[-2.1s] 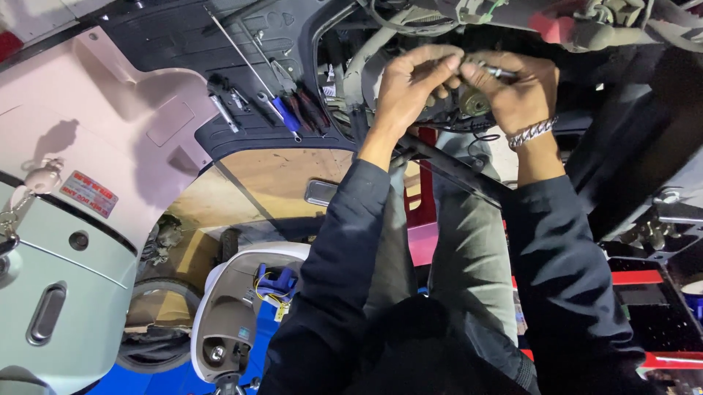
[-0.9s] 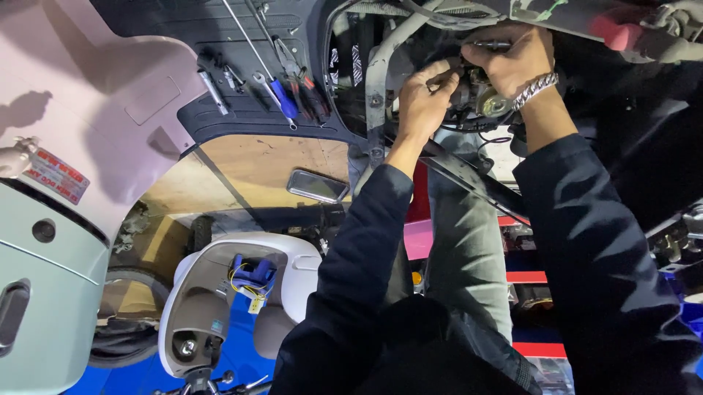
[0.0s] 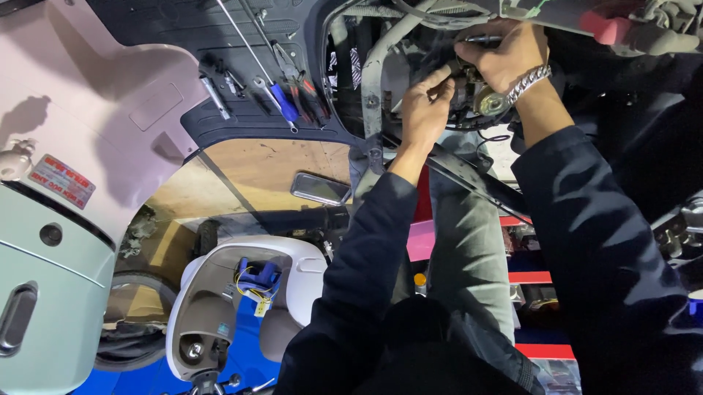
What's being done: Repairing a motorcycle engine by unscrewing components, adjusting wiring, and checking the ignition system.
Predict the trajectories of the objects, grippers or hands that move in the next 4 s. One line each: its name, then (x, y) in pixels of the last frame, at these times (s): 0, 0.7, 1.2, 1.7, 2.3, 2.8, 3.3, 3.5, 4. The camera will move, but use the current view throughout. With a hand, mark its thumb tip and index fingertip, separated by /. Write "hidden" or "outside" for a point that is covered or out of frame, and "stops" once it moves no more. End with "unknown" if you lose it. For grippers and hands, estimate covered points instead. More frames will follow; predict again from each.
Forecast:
small silver metal tool: (482, 39) (475, 44) (480, 39) (501, 38) (525, 37) hidden hidden hidden hidden
left hand: (454, 83)/(453, 68) (451, 75)/(450, 66) (439, 81)/(445, 74) (451, 57)/(449, 51) (486, 52)/(489, 27) (494, 55)/(495, 53) (505, 44)/(499, 30) (504, 47)/(497, 40) (510, 36)/(500, 29)
right hand: (458, 47)/(460, 39) (452, 55)/(455, 46) (462, 44)/(485, 41) (522, 38)/(521, 50) (532, 59)/(539, 39) (559, 50)/(568, 46) (559, 59)/(564, 48) (559, 46)/(567, 37) (544, 47)/(563, 46)

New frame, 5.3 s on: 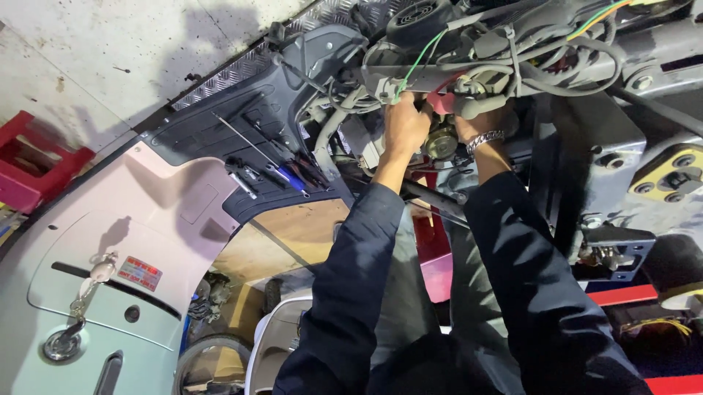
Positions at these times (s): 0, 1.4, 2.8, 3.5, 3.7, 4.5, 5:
left hand: (425, 102)/(421, 102) (432, 105)/(423, 101) (432, 105)/(423, 106) (426, 98)/(422, 94) (432, 103)/(430, 100) stops
right hand: (458, 88)/(462, 94) (466, 85)/(470, 87) (460, 83)/(473, 80) (461, 84)/(474, 84) (464, 82)/(470, 84) (464, 78)/(474, 81) (465, 80)/(478, 78)

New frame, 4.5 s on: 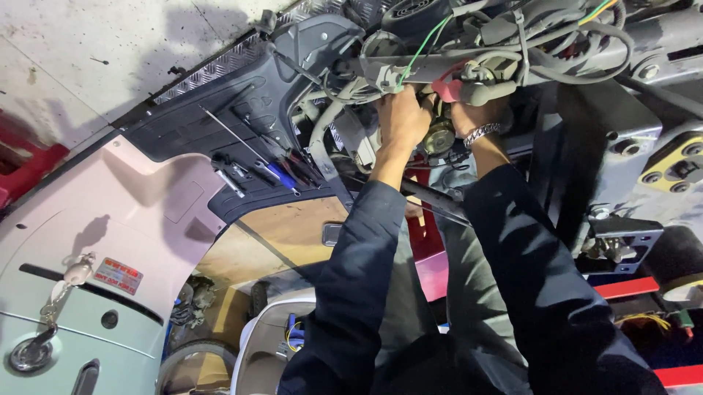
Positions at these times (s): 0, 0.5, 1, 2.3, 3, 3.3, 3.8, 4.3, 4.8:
left hand: (434, 97)/(418, 103) (431, 100)/(422, 99) (430, 98)/(423, 104) (419, 90)/(418, 91) (425, 91)/(425, 82) (432, 95)/(431, 103) (431, 100)/(430, 90) (416, 93)/(418, 96) (419, 106)/(413, 103)
right hand: (458, 78)/(467, 81) (459, 81)/(471, 79) (460, 82)/(474, 66) (460, 75)/(478, 74) (461, 78)/(473, 77) (461, 72)/(469, 71) (460, 79)/(462, 77) stops

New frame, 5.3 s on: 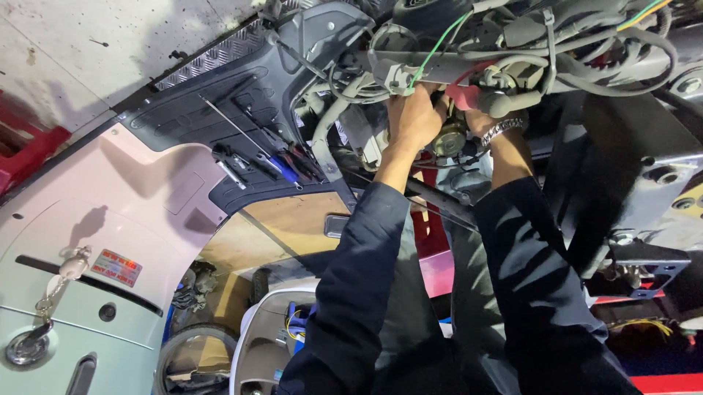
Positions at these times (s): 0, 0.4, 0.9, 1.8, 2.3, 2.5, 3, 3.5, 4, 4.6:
left hand: (439, 98)/(424, 75) (443, 91)/(431, 86) (432, 103)/(429, 105) (441, 97)/(431, 96) (437, 95)/(434, 103) (436, 96)/(435, 99) (443, 96)/(435, 96) (442, 94)/(437, 92) (441, 100)/(429, 89) (441, 92)/(429, 96)
right hand: (475, 79)/(485, 74) (474, 76)/(488, 70) (461, 82)/(481, 75) (458, 79)/(480, 77) (464, 83)/(479, 82) (474, 94)/(477, 79) (477, 81)/(486, 80) (473, 78)/(485, 73) (477, 72)/(487, 74) (462, 87)/(472, 90)

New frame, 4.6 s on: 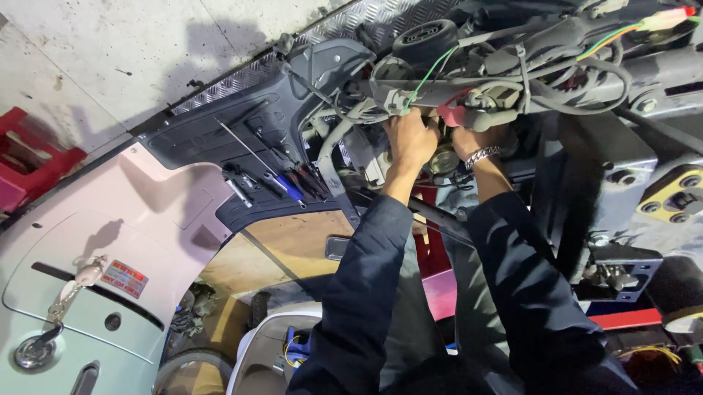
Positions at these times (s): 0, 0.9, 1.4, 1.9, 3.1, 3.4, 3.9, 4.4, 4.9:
left hand: (434, 118)/(424, 122) (429, 127)/(422, 119) (425, 125)/(419, 123) (425, 128)/(423, 122) (431, 124)/(423, 131) (415, 127)/(415, 121) (421, 131)/(418, 123) (425, 132)/(419, 121) (429, 126)/(428, 121)

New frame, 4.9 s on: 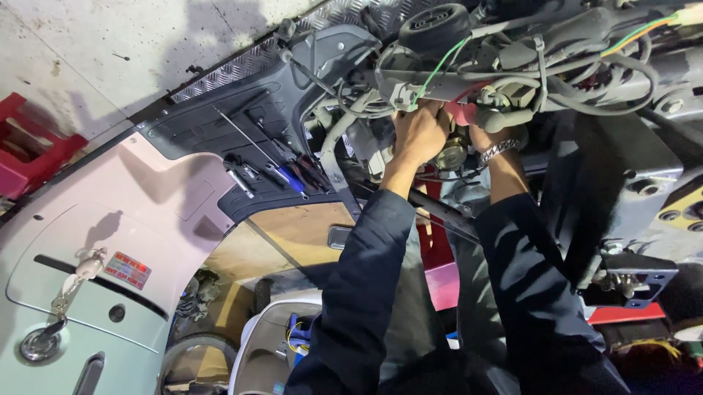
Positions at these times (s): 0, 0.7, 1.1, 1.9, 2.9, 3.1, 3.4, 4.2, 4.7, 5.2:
left hand: (444, 113)/(443, 108) (441, 96)/(446, 99) (437, 93)/(440, 124) (423, 101)/(430, 117) (446, 110)/(434, 113) (441, 112)/(434, 113) (449, 104)/(442, 110) (449, 96)/(447, 108) (433, 101)/(438, 116) (425, 98)/(421, 105)
right hand: (466, 105)/(469, 101) (471, 117)/(471, 112) (507, 112)/(504, 108) (464, 112)/(473, 110) (465, 108)/(471, 98) (470, 105)/(479, 98) (474, 104)/(485, 101) (468, 115)/(481, 106) (470, 92)/(481, 90) (474, 98)/(478, 98)

